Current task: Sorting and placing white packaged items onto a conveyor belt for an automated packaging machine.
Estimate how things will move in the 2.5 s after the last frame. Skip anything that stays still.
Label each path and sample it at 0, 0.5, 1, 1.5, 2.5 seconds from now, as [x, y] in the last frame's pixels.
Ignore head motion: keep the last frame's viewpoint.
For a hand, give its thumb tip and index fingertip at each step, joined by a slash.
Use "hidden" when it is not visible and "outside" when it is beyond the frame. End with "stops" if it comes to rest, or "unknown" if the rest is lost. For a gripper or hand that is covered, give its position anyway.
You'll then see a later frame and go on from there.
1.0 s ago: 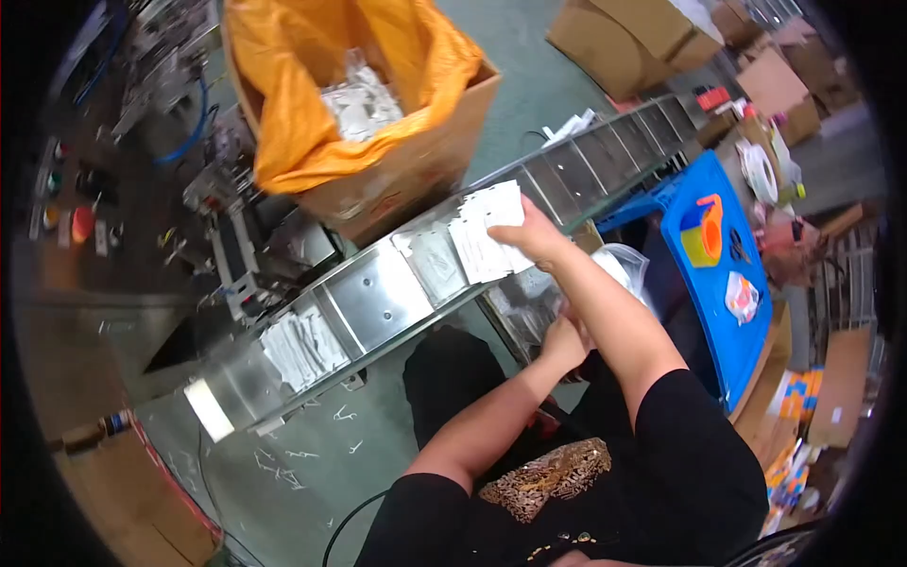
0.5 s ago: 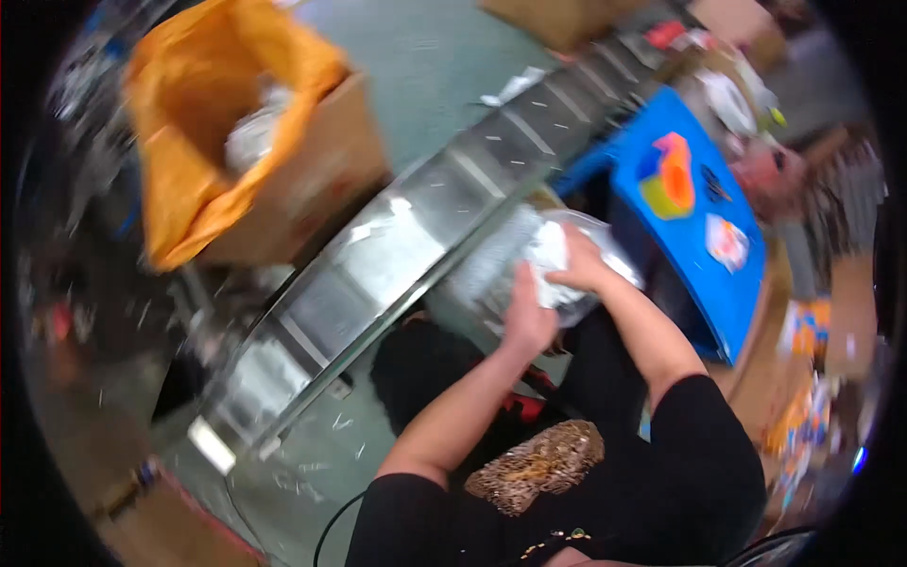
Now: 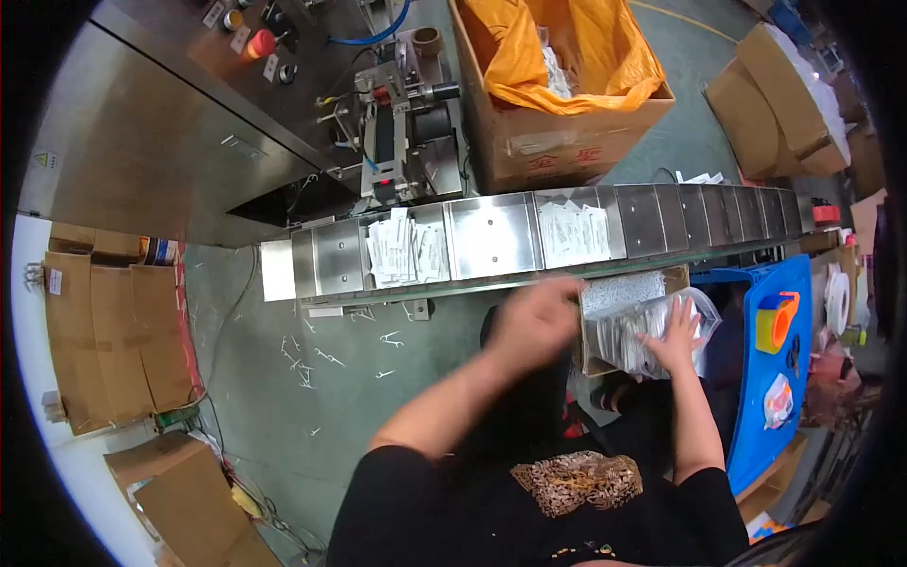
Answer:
single white packet: [398, 225] [392, 227] [576, 338] [662, 285] [638, 42]
left hand: [553, 308]/[558, 283] [402, 241]/[392, 242] [571, 356]/[574, 350] [539, 306]/[540, 295] [538, 362]/[542, 335]
right hand: [647, 337]/[679, 296] [675, 326]/[708, 297] [598, 305]/[580, 306] [679, 279]/[674, 276] [656, 59]/[665, 32]

